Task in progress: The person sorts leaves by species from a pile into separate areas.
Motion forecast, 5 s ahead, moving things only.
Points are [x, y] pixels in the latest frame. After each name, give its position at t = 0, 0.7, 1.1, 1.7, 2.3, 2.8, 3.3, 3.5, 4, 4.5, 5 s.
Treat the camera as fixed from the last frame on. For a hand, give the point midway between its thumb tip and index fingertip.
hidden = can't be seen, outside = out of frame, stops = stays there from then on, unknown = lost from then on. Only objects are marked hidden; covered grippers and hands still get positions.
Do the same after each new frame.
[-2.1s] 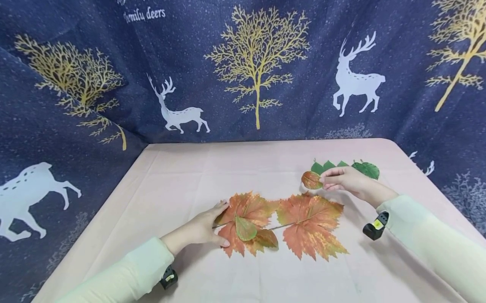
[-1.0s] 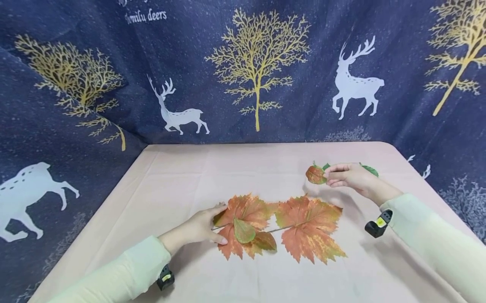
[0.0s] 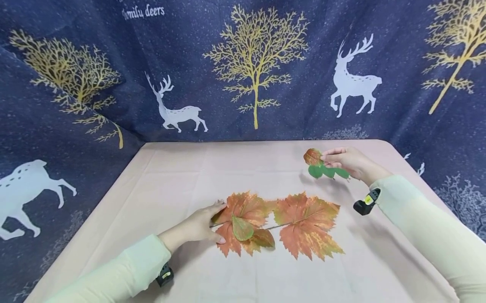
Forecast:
small orange-brown leaf: [312, 157] [312, 152] [320, 141] [317, 131] [301, 143] [290, 150] [286, 155] stops
right hand: [321, 158] [319, 154] [327, 141] [324, 133] [308, 145] [297, 152] [294, 157] [295, 156] [295, 152] [287, 154] [286, 158]

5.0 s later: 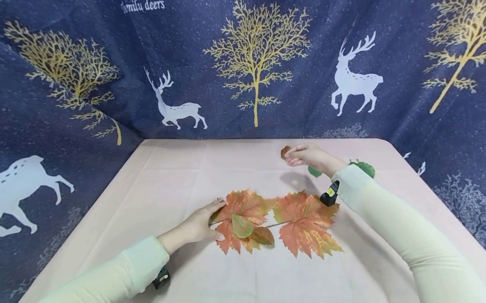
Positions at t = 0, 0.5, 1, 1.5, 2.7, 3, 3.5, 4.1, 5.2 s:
small orange-brown leaf: [262, 237] [262, 237] [262, 237] [262, 237] [262, 240] [263, 245] [262, 242] [255, 230] [259, 191]
right hand: [286, 156] [286, 159] [279, 175] [272, 202] [257, 230] [259, 236] [260, 239] [259, 228] [264, 192]

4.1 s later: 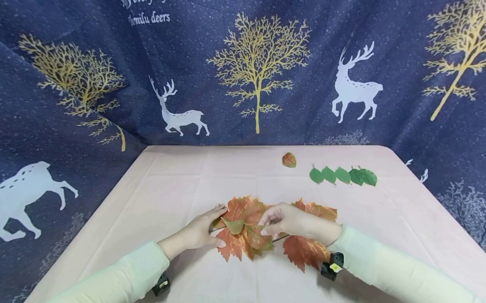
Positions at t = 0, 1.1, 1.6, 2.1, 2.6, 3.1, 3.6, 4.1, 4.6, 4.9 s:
small orange-brown leaf: [257, 236] [260, 197] [267, 186] [270, 174] [270, 161] [274, 159] [276, 161] stops
right hand: [260, 234] [265, 198] [272, 184] [274, 170] [276, 157] [278, 154] [281, 157] [282, 152] [286, 150] [290, 148]

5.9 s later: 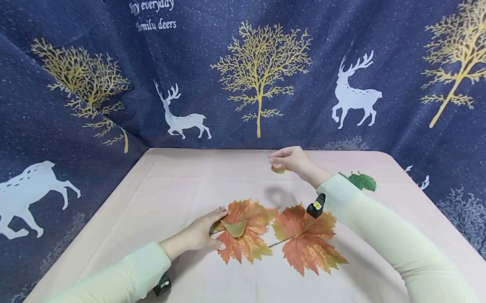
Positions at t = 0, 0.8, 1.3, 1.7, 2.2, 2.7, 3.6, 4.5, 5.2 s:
small orange leaf with green underside: [235, 229] [235, 229] [235, 229] [235, 229] [236, 230] [236, 224] [239, 211] [251, 168] [259, 161]
right hand: [269, 159] [239, 192] [232, 222] [235, 236] [238, 236] [239, 232] [244, 202] [255, 164] [263, 158]

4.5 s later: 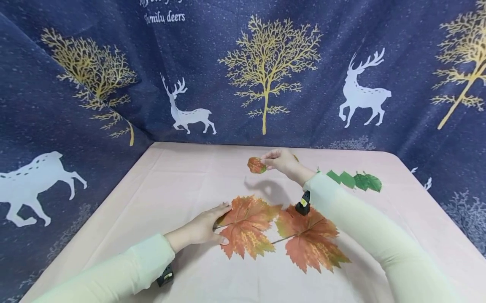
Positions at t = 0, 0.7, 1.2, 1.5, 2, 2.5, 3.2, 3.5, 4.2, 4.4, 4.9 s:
small orange leaf with green underside: [257, 165] [265, 159] [266, 161] stops
right hand: [260, 161] [268, 155] [270, 158] [273, 155] [280, 152] [294, 165] [314, 197] [320, 212] [319, 217] stops

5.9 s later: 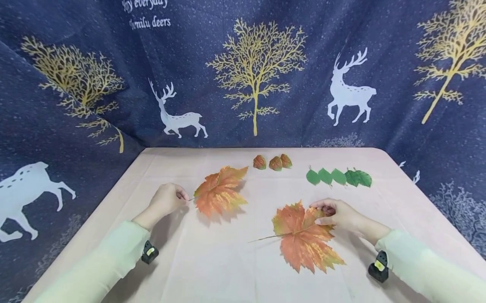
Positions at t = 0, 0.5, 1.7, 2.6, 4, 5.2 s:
large orange maple-like leaf: [221, 192] [209, 180] [200, 173] stops
large orange maple-like leaf: [305, 237] [305, 237] [305, 238] [304, 237] [305, 242] [291, 226]
left hand: [184, 203] [176, 192] [173, 187] stops
right hand: [313, 216] [313, 216] [314, 217] [314, 215] [320, 227] [308, 212]

